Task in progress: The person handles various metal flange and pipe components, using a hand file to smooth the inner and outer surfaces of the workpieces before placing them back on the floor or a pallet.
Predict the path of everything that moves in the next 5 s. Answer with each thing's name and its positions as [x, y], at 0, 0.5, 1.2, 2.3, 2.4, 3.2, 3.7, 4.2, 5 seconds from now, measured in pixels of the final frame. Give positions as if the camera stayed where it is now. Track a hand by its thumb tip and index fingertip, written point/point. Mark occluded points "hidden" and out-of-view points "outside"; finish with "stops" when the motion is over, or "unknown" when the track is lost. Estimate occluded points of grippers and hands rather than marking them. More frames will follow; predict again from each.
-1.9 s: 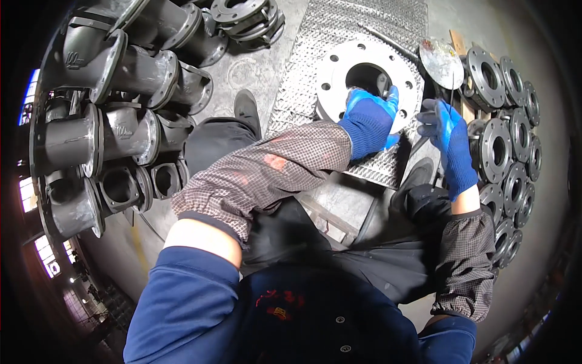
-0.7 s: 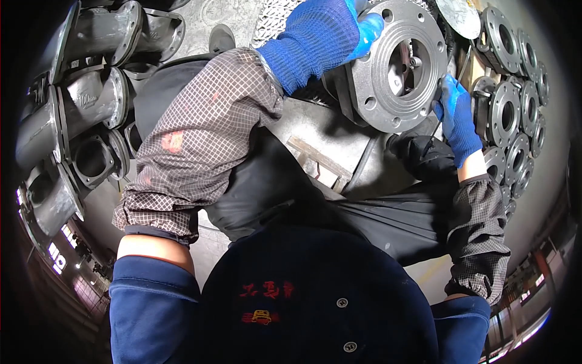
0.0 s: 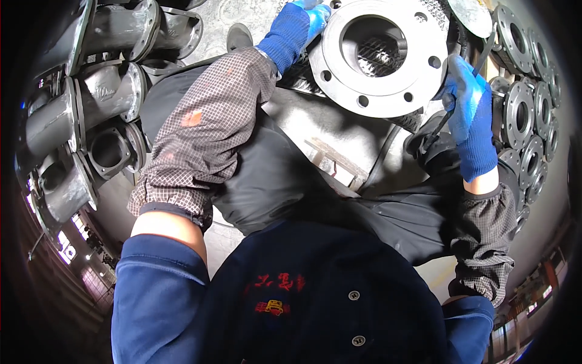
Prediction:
flanged cast metal valve body: [377, 53] [358, 48] [350, 51] [299, 34] [305, 31] [330, 48] [342, 48] [348, 50] [350, 48]
thin metal hand file: [464, 89] [454, 74] [448, 65] [365, 32] [373, 29] [397, 33] [451, 78] [436, 77] [436, 79]
left hand: [325, 9]/[323, 6] [309, 10]/[308, 10] [339, 70]/[305, 21] [247, 9]/[274, 4] [252, 3]/outside [298, 15]/outside [320, 4]/[330, 3] [326, 16]/outside [330, 15]/outside
right hand: [457, 59]/[443, 62] [435, 47]/[420, 34] [437, 38]/[418, 38] [352, 0]/[340, 16] outside/[341, 13] [381, 25]/[370, 22] [450, 66]/[442, 50] [443, 95]/[434, 62] [434, 87]/[430, 58]

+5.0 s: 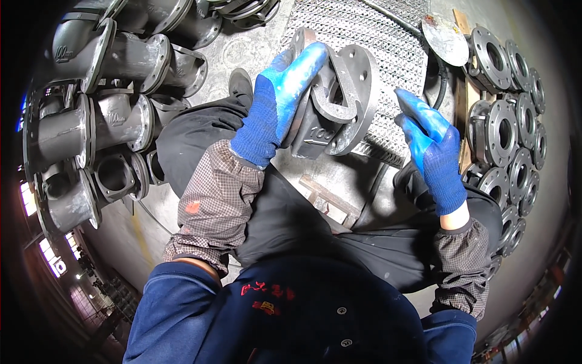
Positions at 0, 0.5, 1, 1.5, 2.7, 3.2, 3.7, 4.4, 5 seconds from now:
flanged cast metal valve body: [331, 96] [331, 96] [330, 96] [332, 96] [333, 89] [324, 81] [314, 75] [312, 73] [331, 100]
thin metal hand file: [409, 114] [407, 115] [405, 117] [407, 117] [369, 143] [351, 140] [366, 50] [368, 70] [360, 162]
left hand: [314, 68]/[325, 49] [312, 67]/[323, 48] [311, 68]/[322, 48] [313, 63]/[321, 49] [311, 44]/[320, 25] [288, 19]/[299, 12] [284, 37]/[290, 24] [262, 31]/[273, 32] [301, 46]/[317, 44]
right hand: [408, 122]/[403, 95] [419, 131]/[403, 99] [418, 128]/[399, 96] [420, 130]/[402, 98] [373, 80]/[368, 72] [372, 74]/[362, 64] [355, 29]/[352, 29] [355, 57]/[342, 55] [369, 80]/[358, 83]

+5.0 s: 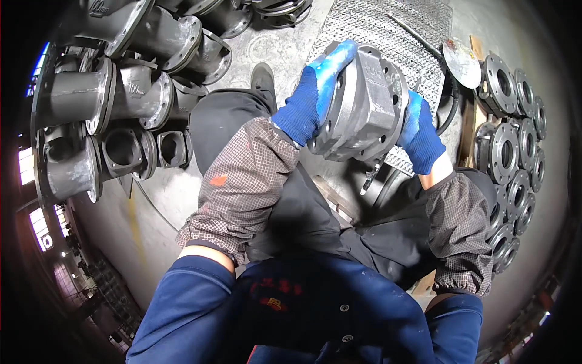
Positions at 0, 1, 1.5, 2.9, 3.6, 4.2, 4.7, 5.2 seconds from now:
flanged cast metal valve body: [362, 103] [354, 87] [357, 95] [357, 96] [363, 93] stops
thin metal hand file: [379, 164] hidden hidden [463, 106] [449, 74] [447, 71] [449, 61] [435, 47]
pencil die grinder with hose: [422, 41] [423, 40] [404, 57] [426, 66] [423, 71] [423, 70] [426, 68] [421, 62]
left hand: [348, 49]/[358, 50] [348, 49]/[330, 41] [354, 73]/[353, 59] [363, 56]/[348, 35] [360, 58]/[344, 37] [363, 60]/[346, 37] stops
right hand: [396, 90]/[386, 91] [434, 48]/[435, 55] [413, 65]/[418, 66] [435, 95]/[422, 80] [438, 79]/[426, 69] [440, 79]/[434, 75] [443, 73]/[430, 65] [435, 63]/[427, 60]

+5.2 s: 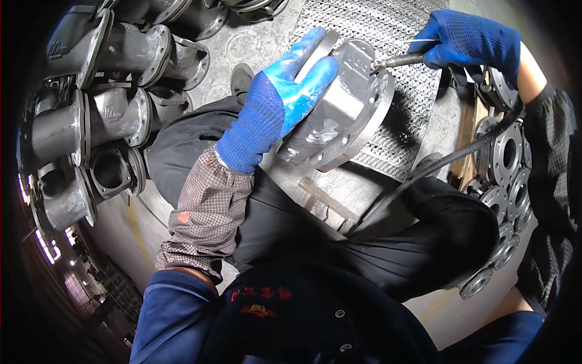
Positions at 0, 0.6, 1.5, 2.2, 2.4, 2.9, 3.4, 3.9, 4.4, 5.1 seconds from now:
flanged cast metal valve body: [340, 104] [340, 103] [347, 103] [335, 108] [341, 111] [344, 115] [351, 121] stops
thin metal hand file: [429, 40] [430, 34] [450, 63] [432, 46] [453, 26] [460, 21] [468, 40] [472, 34] [467, 27] [441, 90]
pencil die grinder with hose: [411, 59] [409, 56] [421, 70] [398, 51] [398, 41] [399, 44] [407, 55] [404, 51] [404, 47] [414, 78]
left hand: [333, 67]/[321, 38] [331, 68]/[323, 40] [331, 85]/[335, 50] [324, 77]/[330, 50] [332, 77]/[334, 47] [330, 76]/[340, 56] [338, 78]/[347, 56] [340, 80]/[349, 58] [338, 79]/[347, 53] [327, 76]/[341, 50]
right hand: [429, 60]/[419, 55] [431, 53]/[418, 47] [444, 76]/[426, 63] [423, 58]/[411, 48] [419, 39]/[408, 36] [418, 42]/[405, 37] [425, 53]/[414, 47] [426, 41]/[414, 35] [427, 46]/[414, 38] [434, 95]/[427, 78]

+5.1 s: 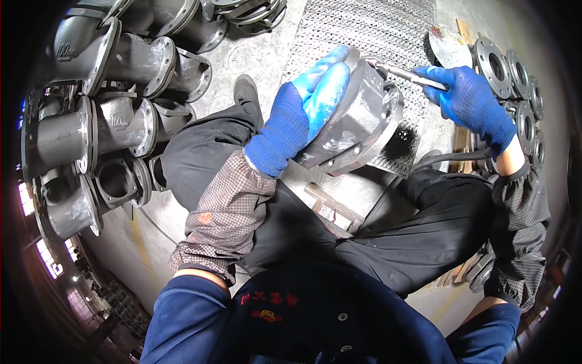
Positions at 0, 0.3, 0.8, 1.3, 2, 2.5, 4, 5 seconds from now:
flanged cast metal valve body: [353, 116] [353, 114] [351, 111] [353, 110] [355, 111] [353, 113] [332, 119] [361, 94]
thin metal hand file: [435, 85] [430, 89] [435, 95] [443, 81] [444, 87] [431, 96] [381, 142] [392, 187]
pencil die grinder with hose: [409, 76] [403, 77] [410, 84] [415, 73] [416, 79] [407, 85] [377, 94] [401, 125]
left hand: [333, 77]/[343, 54] [329, 71]/[340, 51] [328, 76]/[335, 54] [325, 74]/[337, 54] [327, 77]/[339, 58] [333, 81]/[339, 59] [300, 78]/[307, 67] [322, 27]/[343, 30]
right hand: [428, 90]/[421, 76] [423, 95]/[416, 80] [428, 99]/[419, 82] [434, 84]/[421, 68] [433, 89]/[423, 74] [421, 101]/[412, 85] [379, 96]/[367, 96] [407, 100]/[395, 97]

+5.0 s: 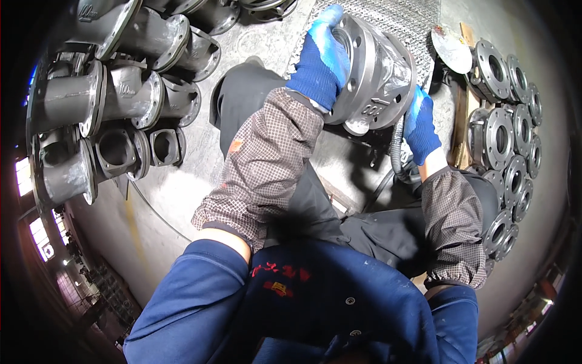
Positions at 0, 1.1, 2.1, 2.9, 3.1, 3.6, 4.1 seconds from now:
flanged cast metal valve body: [368, 75] [348, 83] [336, 85] [349, 103] [327, 101] [314, 99] [327, 91]
thin metal hand file: [393, 168] [394, 105] [430, 130] hidden hidden hidden hidden
pencil die grinder with hose: [404, 109] [395, 60] [439, 76] [401, 75] [385, 80] [374, 76] [384, 62]
left hand: [339, 9]/[356, 15] [315, 31]/[335, 35] [386, 96]/[362, 57] [304, 93]/[318, 101] [282, 86]/[292, 83] [265, 81]/[277, 77] [274, 85]/[287, 80]
right hand: [410, 86]/[399, 83] [392, 60]/[386, 60] [426, 81]/[421, 84] [395, 81]/[397, 91] [379, 86]/[378, 96] [367, 82]/[365, 89] [376, 68]/[373, 79]

